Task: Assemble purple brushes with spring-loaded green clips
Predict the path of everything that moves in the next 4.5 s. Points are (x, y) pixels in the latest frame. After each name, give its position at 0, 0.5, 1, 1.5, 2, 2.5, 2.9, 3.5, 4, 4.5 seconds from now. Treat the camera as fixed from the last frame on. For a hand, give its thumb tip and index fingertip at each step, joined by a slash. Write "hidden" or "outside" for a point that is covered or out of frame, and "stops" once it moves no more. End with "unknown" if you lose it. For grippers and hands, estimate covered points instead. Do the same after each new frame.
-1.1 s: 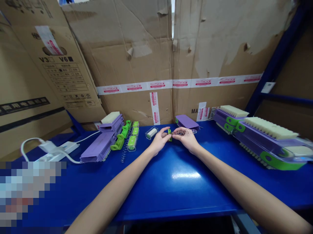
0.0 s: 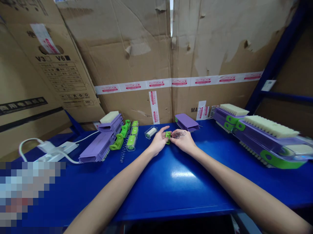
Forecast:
metal coil spring: (178, 135) (180, 134) (180, 135) (179, 135) (179, 135) (180, 136) (180, 137) (176, 134) (176, 127) (177, 136)
left hand: (172, 138)/(170, 127) (173, 135)/(171, 131) (172, 136)/(168, 128) (172, 137)/(171, 128) (171, 137)/(172, 130) (172, 140)/(173, 133) (176, 142)/(174, 134) stops

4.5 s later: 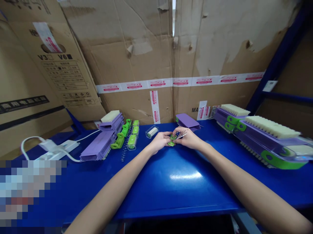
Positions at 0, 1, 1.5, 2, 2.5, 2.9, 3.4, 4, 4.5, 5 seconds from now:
green plastic clip: (172, 141) (172, 142) (172, 142) (170, 135) (174, 136) (173, 131) (180, 120) (190, 119) (180, 130) (180, 130)
metal coil spring: (178, 135) (179, 136) (178, 134) (177, 132) (173, 120) (164, 124) (168, 118) (179, 121) (172, 134) (178, 128)
purple brush body: (187, 120) (187, 120) (187, 120) (187, 120) (187, 120) (187, 120) (187, 120) (187, 120) (185, 120) (178, 124)
left hand: (176, 142)/(177, 134) (175, 145)/(179, 140) (175, 146)/(178, 138) (171, 138)/(169, 128) (176, 138)/(170, 133) (172, 132)/(168, 134) (174, 133)/(172, 135) (176, 134)/(172, 136) (171, 135)/(171, 135) (161, 127)/(162, 123)
right hand: (173, 141)/(173, 137) (173, 143)/(176, 139) (173, 143)/(174, 140) (171, 136)/(170, 134) (171, 131)/(172, 128) (169, 135)/(170, 126) (177, 124)/(177, 121) (187, 123)/(190, 122) (185, 128)/(191, 118) (181, 130)/(184, 117)

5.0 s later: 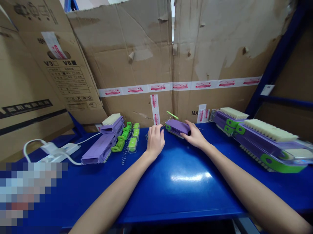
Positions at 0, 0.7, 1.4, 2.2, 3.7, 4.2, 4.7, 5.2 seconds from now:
green plastic clip: (170, 128) (204, 119) (194, 136) (211, 118) (175, 139) (171, 133) (172, 135) (167, 137)
metal coil spring: (179, 131) (187, 124) (181, 130) (198, 108) (165, 133) (162, 132) hidden hidden
purple brush body: (178, 127) (174, 132) (176, 138) (168, 132) (164, 130) (162, 129) (167, 130) (167, 130)
left hand: (162, 130)/(163, 126) (170, 143)/(175, 131) (177, 150)/(175, 131) (174, 140)/(166, 126) (165, 137)/(159, 126) (164, 136)/(157, 125) (166, 138)/(163, 126) (167, 138)/(166, 128)
right hand: (181, 133)/(184, 120) (203, 119)/(203, 117) (189, 128)/(188, 127) (211, 117)/(213, 106) (171, 137)/(170, 124) (170, 138)/(170, 128) (173, 139)/(175, 137) (172, 140)/(171, 139)

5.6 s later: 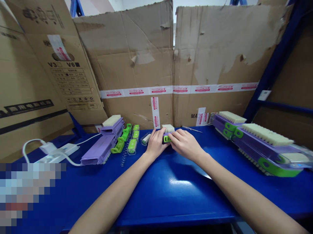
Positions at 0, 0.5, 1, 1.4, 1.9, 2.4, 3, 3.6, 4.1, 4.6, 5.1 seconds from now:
green plastic clip: (167, 138) (167, 137) (167, 137) (166, 135) (171, 138) (173, 139) (178, 130) (177, 130) (176, 132) (179, 121) (170, 133)
purple brush body: (167, 133) (167, 133) (167, 132) (165, 131) (171, 134) (173, 136) (181, 128) (180, 129) (179, 130) (181, 133) (176, 132)
clear plastic cap with insert: (146, 139) (146, 139) (146, 139) (146, 139) (146, 139) (146, 139) (151, 137) (155, 136) (158, 138) (160, 135) (163, 133)
left hand: (169, 140)/(167, 129) (170, 139)/(165, 127) (167, 139)/(165, 127) (168, 138)/(162, 126) (172, 142)/(168, 128) (175, 144)/(169, 128) (157, 138)/(153, 132) (151, 130)/(153, 131) (155, 130)/(156, 132) (161, 134)/(159, 131) (167, 143)/(168, 142)
right hand: (171, 141)/(169, 137) (171, 141)/(167, 133) (171, 143)/(169, 139) (175, 139)/(170, 133) (182, 140)/(174, 124) (175, 143)/(174, 128) (182, 135)/(185, 125) (182, 135)/(184, 125) (181, 137)/(182, 126) (179, 132)/(189, 117) (181, 136)/(178, 121)

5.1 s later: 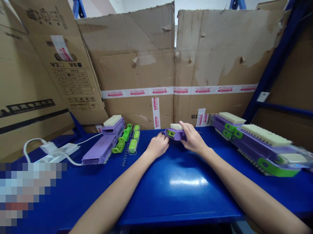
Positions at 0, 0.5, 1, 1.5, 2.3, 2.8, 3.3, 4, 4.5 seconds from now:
green plastic clip: (171, 133) (185, 125) (177, 136) stops
purple brush body: (177, 133) (186, 124) (177, 133) stops
clear plastic cap with insert: (164, 133) (162, 136) (165, 137) (163, 134) (158, 137) stops
left hand: (168, 143)/(168, 142) (168, 143)/(167, 142) (169, 140)/(166, 136) (173, 143)/(174, 137) (176, 145)/(178, 138) (174, 143)/(176, 139) (174, 142)/(177, 140) (173, 141)/(177, 135) (174, 141)/(178, 138)
right hand: (181, 137)/(179, 121) (189, 132)/(191, 113) (183, 138)/(181, 120) (183, 138)/(181, 121) (183, 140)/(180, 122) stops

